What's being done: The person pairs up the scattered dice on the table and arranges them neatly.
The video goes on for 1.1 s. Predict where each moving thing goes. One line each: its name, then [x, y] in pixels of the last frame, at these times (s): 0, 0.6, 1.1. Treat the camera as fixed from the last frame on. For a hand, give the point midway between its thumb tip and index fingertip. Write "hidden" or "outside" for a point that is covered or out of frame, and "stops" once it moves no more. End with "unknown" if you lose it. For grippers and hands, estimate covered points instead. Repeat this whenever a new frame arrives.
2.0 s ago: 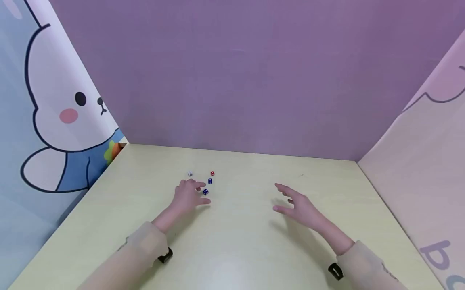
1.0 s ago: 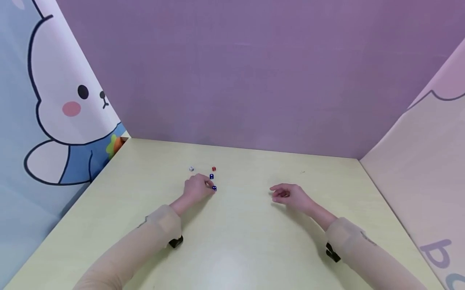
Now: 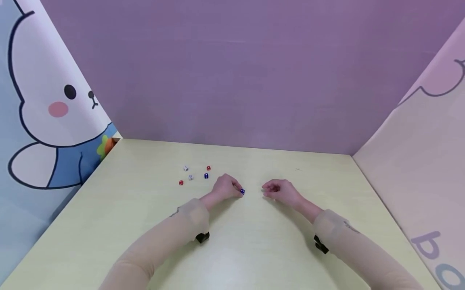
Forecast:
blue die: [242, 191] [258, 193] [261, 192]
left hand: [241, 194] [256, 195] [258, 195]

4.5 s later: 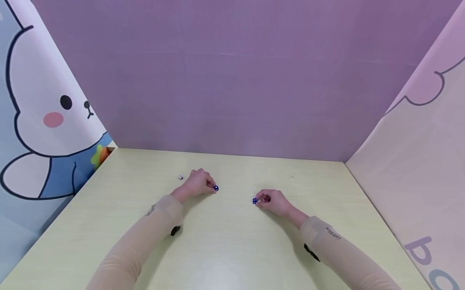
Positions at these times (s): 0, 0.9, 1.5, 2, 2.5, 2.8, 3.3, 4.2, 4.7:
blue die: [216, 188] [232, 194] [244, 199] [249, 199] stops
left hand: [214, 191] [231, 196] [242, 200] [248, 202] [248, 202] [248, 202] [242, 192] [196, 182] [181, 185]

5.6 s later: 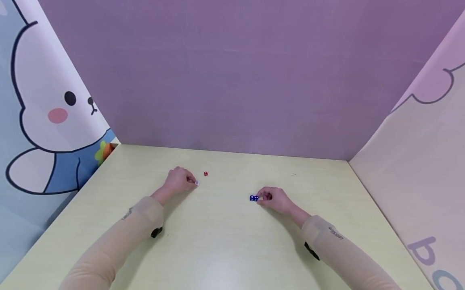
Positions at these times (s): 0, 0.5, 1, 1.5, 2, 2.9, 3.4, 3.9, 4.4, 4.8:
white die: [196, 184] [207, 189] [217, 197] [229, 204] [242, 207] [258, 206] stops
left hand: [195, 185] [205, 191] [216, 200] [227, 207] [241, 211] [256, 210] [253, 210] [246, 203] [232, 187] [208, 169]
right hand: [256, 201] [256, 201] [261, 200] [260, 208] [258, 209] stops

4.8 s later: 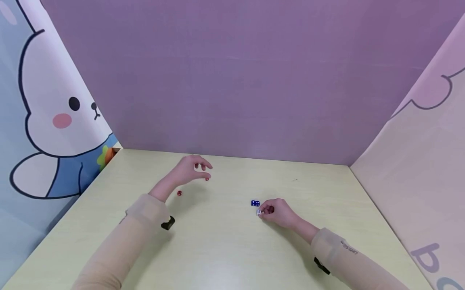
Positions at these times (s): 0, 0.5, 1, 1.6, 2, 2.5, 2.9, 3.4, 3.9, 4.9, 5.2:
white die: [185, 178] [185, 178] [184, 178] [187, 180] [193, 183] [201, 188] [207, 192] [213, 196] [220, 203] [240, 210] [246, 211]
left hand: [210, 173] [187, 171] [182, 176] [186, 180] [192, 184] [200, 188] [206, 193] [212, 198] [219, 205] [239, 212] [245, 212]

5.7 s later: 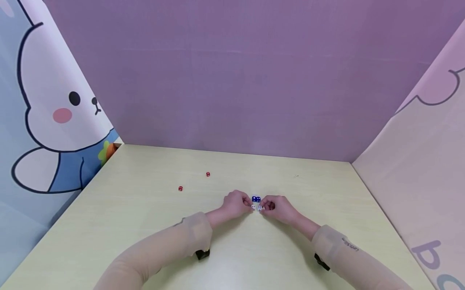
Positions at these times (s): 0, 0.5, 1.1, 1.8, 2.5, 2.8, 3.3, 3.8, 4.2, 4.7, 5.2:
red die: [208, 174] [208, 174] [208, 174] [208, 174] [208, 174] [208, 174] [207, 174] [211, 180] [218, 190] [225, 200] [233, 210]
left hand: [252, 209] [254, 209] [253, 209] [238, 188] [212, 171] [207, 174] [206, 176] [211, 182] [218, 191] [224, 202] [232, 213]

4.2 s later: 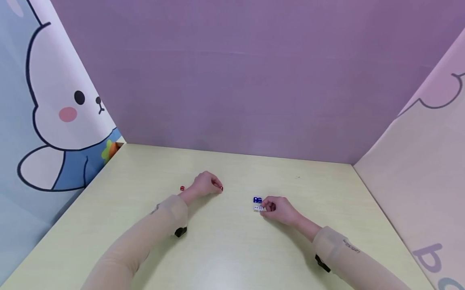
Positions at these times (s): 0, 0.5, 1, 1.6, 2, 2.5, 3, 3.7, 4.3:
red die: [221, 189] [228, 199] [236, 210] [254, 221] [261, 221] stops
left hand: [221, 190] [227, 202] [235, 212] [252, 224] [260, 224] [261, 223] [260, 223] [237, 204] [201, 187]
right hand: [260, 213] [261, 212] [265, 217] [263, 223] stops

